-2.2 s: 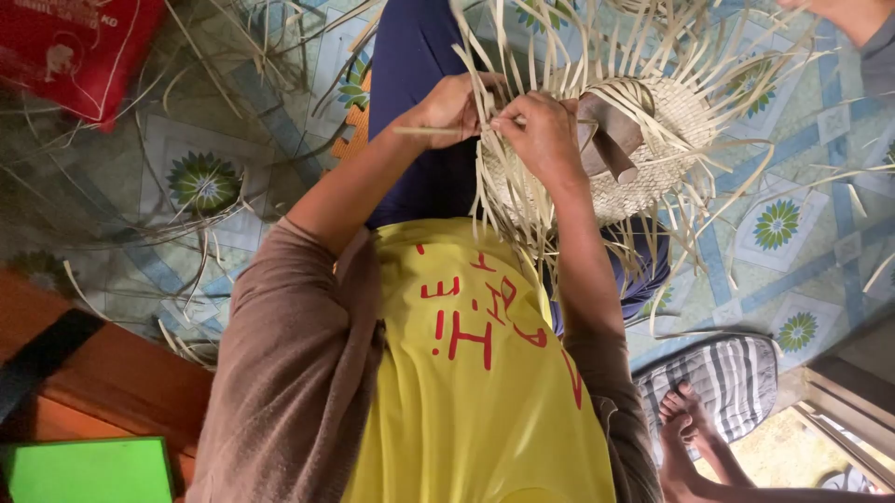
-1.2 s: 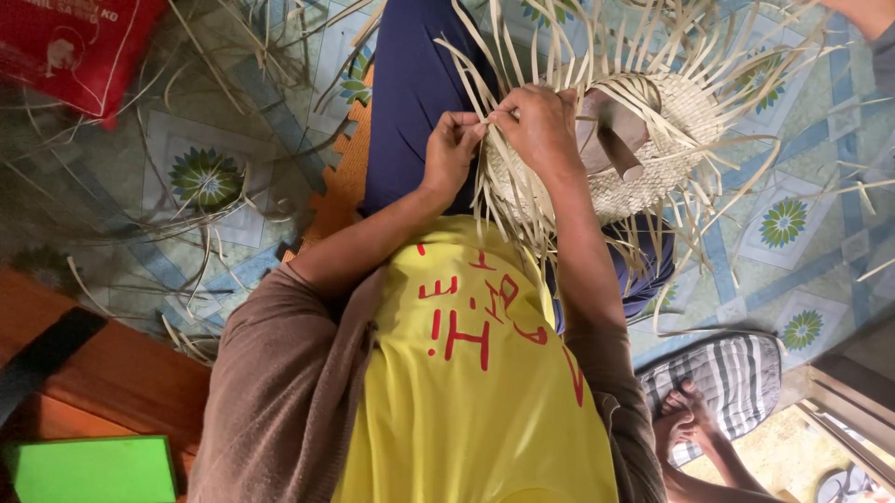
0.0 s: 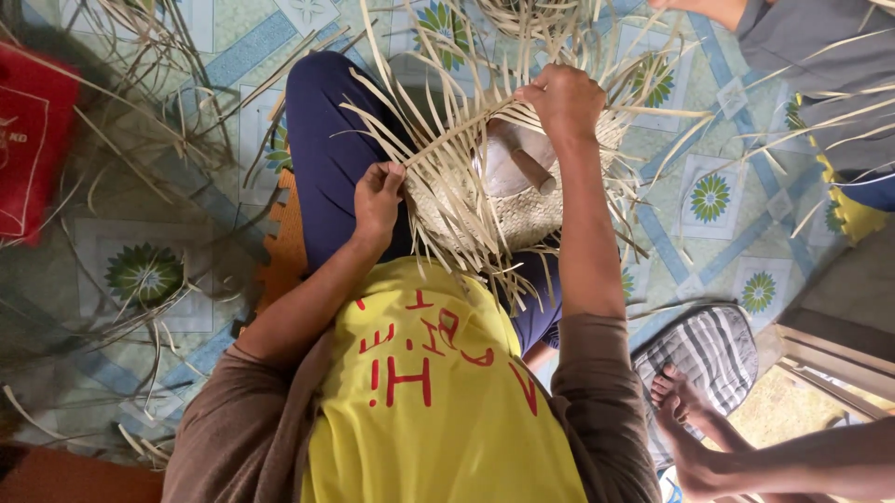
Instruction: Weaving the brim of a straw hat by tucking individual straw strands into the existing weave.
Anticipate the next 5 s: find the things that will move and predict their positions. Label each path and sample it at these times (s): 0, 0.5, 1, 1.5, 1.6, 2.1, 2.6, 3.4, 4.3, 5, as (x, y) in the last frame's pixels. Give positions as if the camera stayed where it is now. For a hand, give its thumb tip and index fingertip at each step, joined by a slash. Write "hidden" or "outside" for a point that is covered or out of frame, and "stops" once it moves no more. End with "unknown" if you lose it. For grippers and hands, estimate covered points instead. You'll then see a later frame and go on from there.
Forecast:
left hand: (399, 168)/(401, 172) (398, 165)/(400, 173) (397, 164)/(397, 173) (398, 171)/(397, 176) (385, 173)/(382, 175) (290, 198)/(283, 215) (374, 160)/(370, 163) (364, 192)/(356, 208) (407, 170)/(406, 171) (409, 173)/(410, 179)
right hand: (519, 93)/(536, 91) (522, 129)/(523, 131) (505, 171)/(503, 177) (538, 101)/(532, 105) (528, 106)/(523, 105) (488, 117)/(498, 118) (481, 117)/(488, 119) (472, 119)/(480, 124) (469, 116)/(477, 120) (417, 162)/(423, 157)

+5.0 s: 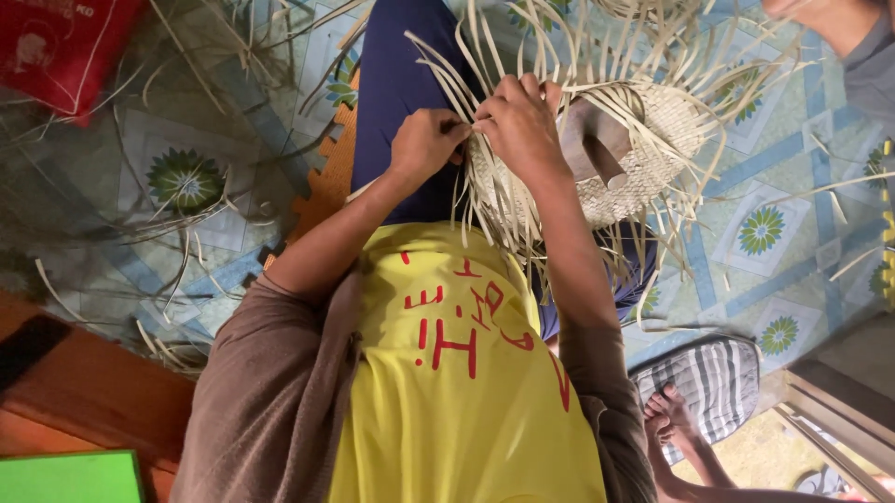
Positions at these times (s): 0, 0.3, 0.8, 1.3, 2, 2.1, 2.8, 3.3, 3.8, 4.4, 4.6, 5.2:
partly woven straw hat: (587, 154) (586, 153) (586, 150) (586, 149) (578, 155) (573, 160) (617, 168) (617, 168) (586, 165) (575, 161) stops
long pale straw strand: hidden hidden hidden hidden (322, 135) (315, 136) (270, 79) (426, 117) (409, 142) (445, 138) (436, 146) (434, 147)
left hand: (462, 133)/(461, 140) (461, 130)/(459, 137) (359, 137)/(366, 120) (224, 109)/(226, 103) (413, 131)/(405, 136) (425, 121)/(413, 122) (377, 78)/(373, 89) (436, 130)/(433, 121) (349, 161)/(343, 154) (454, 141)/(452, 134) (460, 144)/(456, 140) (454, 144)/(450, 144)
right hand: (474, 123)/(482, 119) (470, 125)/(475, 120) (472, 123)/(477, 134) (468, 125)/(472, 130) (440, 124)/(439, 111) (439, 118)/(431, 122) (433, 137)/(425, 142) (450, 122)/(454, 98) (491, 119)/(498, 127) (501, 118)/(504, 124) (501, 114)/(505, 115) (473, 126)/(484, 128)

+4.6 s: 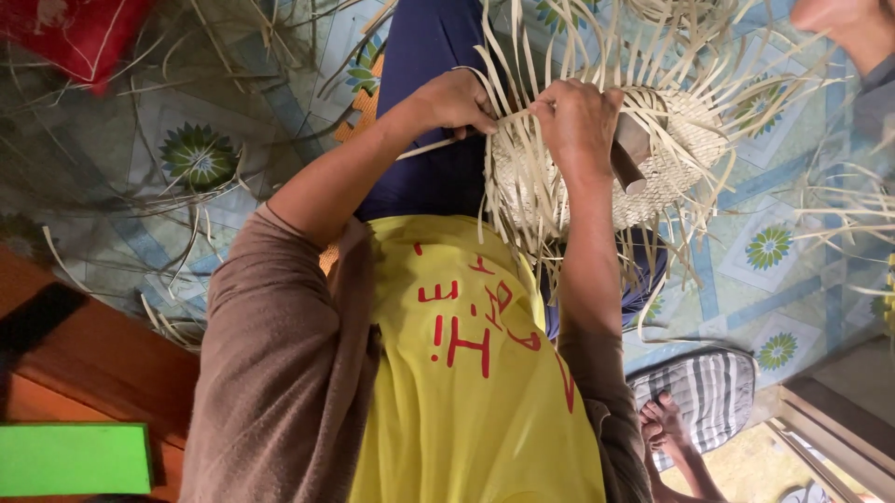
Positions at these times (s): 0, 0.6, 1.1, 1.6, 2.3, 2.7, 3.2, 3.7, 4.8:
left hand: (490, 134)/(486, 130) (484, 134)/(480, 133) (496, 116)/(501, 118) (488, 93)/(507, 97) (478, 48)/(529, 73) (495, 122)/(500, 124) (493, 127)/(496, 133) stops
right hand: (535, 108)/(540, 109) (507, 116)/(519, 120) (516, 113)/(521, 119) (519, 112)/(524, 118) (519, 112)/(524, 117) (521, 113)/(524, 119) (589, 79)/(593, 83) (562, 138)/(564, 98) (512, 104)/(512, 111)

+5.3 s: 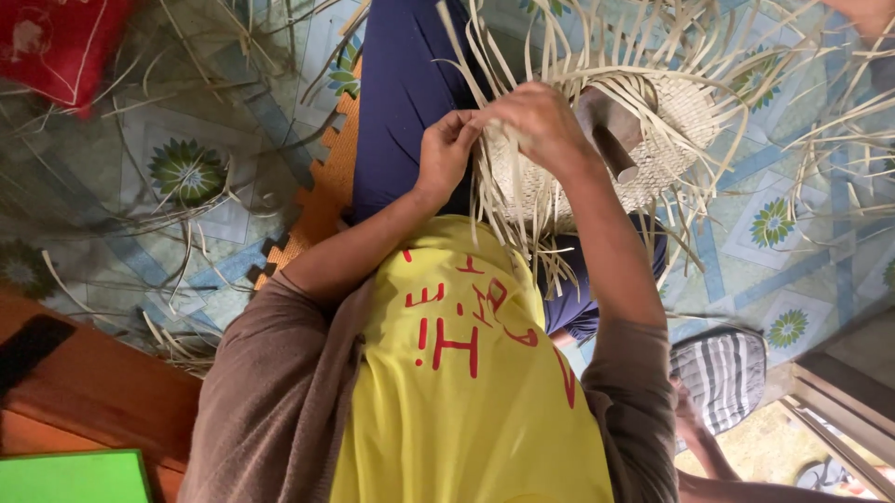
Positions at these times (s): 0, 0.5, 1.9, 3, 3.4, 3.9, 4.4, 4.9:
left hand: (478, 125)/(485, 124) (476, 121)/(487, 121) (487, 120)/(489, 127) (498, 118)/(495, 131) (499, 105)/(496, 116) (504, 112)/(503, 111) (498, 109)/(508, 90) (501, 105)/(506, 111)
right hand: (496, 117)/(481, 122) (494, 126)/(499, 131) (487, 102)/(495, 68) (507, 88)/(505, 91) (529, 121)/(509, 127) (507, 84)/(517, 76) (517, 95)/(523, 81) (519, 119)/(513, 109)

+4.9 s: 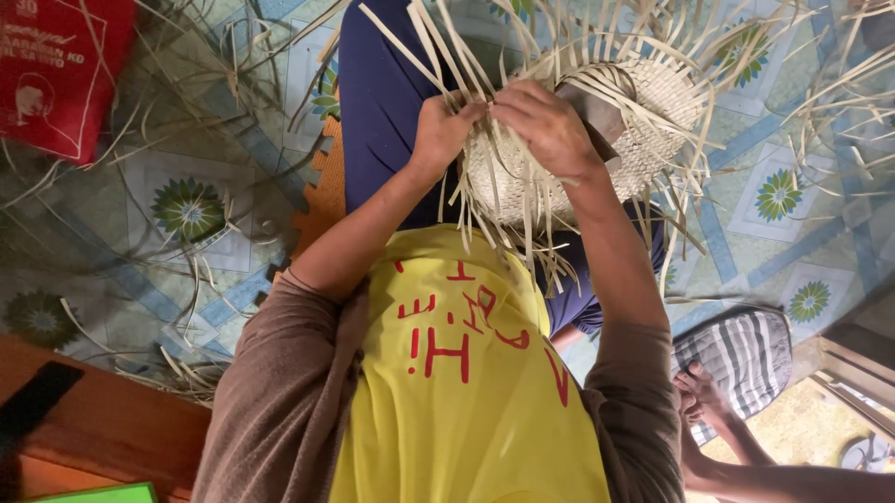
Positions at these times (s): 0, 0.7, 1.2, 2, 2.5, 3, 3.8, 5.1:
left hand: (479, 108)/(485, 113) (487, 107)/(489, 107) (493, 101)/(493, 112) (498, 93)/(498, 102) (503, 95)/(495, 103) (506, 99)/(494, 97) (504, 94)/(505, 89) (510, 88)/(499, 104)
right hand: (494, 120)/(487, 111) (499, 80)/(508, 82) (496, 85)/(501, 85) (503, 98)/(525, 106) (525, 108)/(521, 101) (527, 59)/(522, 58) (513, 68)/(529, 68) (517, 126)/(518, 139)

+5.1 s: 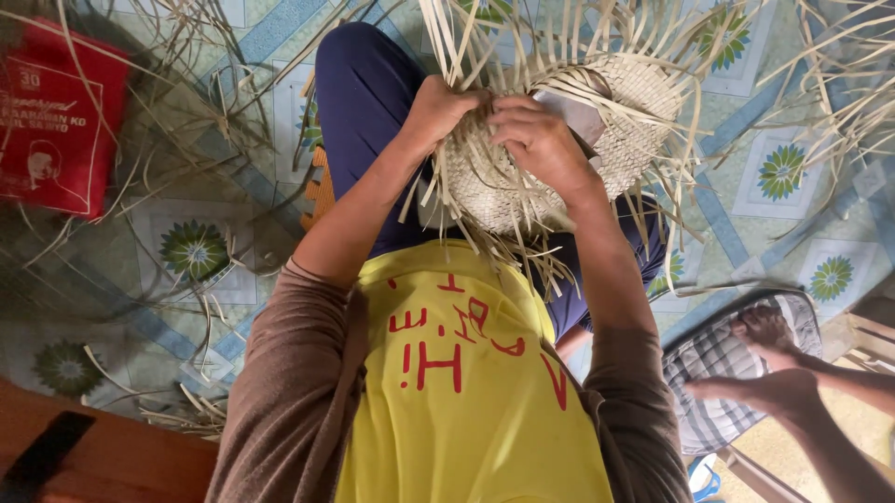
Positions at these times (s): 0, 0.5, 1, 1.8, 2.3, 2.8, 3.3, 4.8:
left hand: (485, 98)/(477, 114) (483, 99)/(477, 115) (482, 105)/(479, 112) (487, 101)/(485, 94) (498, 104)/(485, 117) (495, 103)/(478, 105) (491, 100)/(488, 100) (500, 97)/(476, 111)
right hand: (495, 132)/(497, 144) (506, 112)/(501, 105) (491, 74)/(502, 82) (497, 109)/(507, 115) (519, 118)/(517, 110) (520, 63)/(515, 71) (496, 78)/(498, 81) (509, 112)/(521, 127)

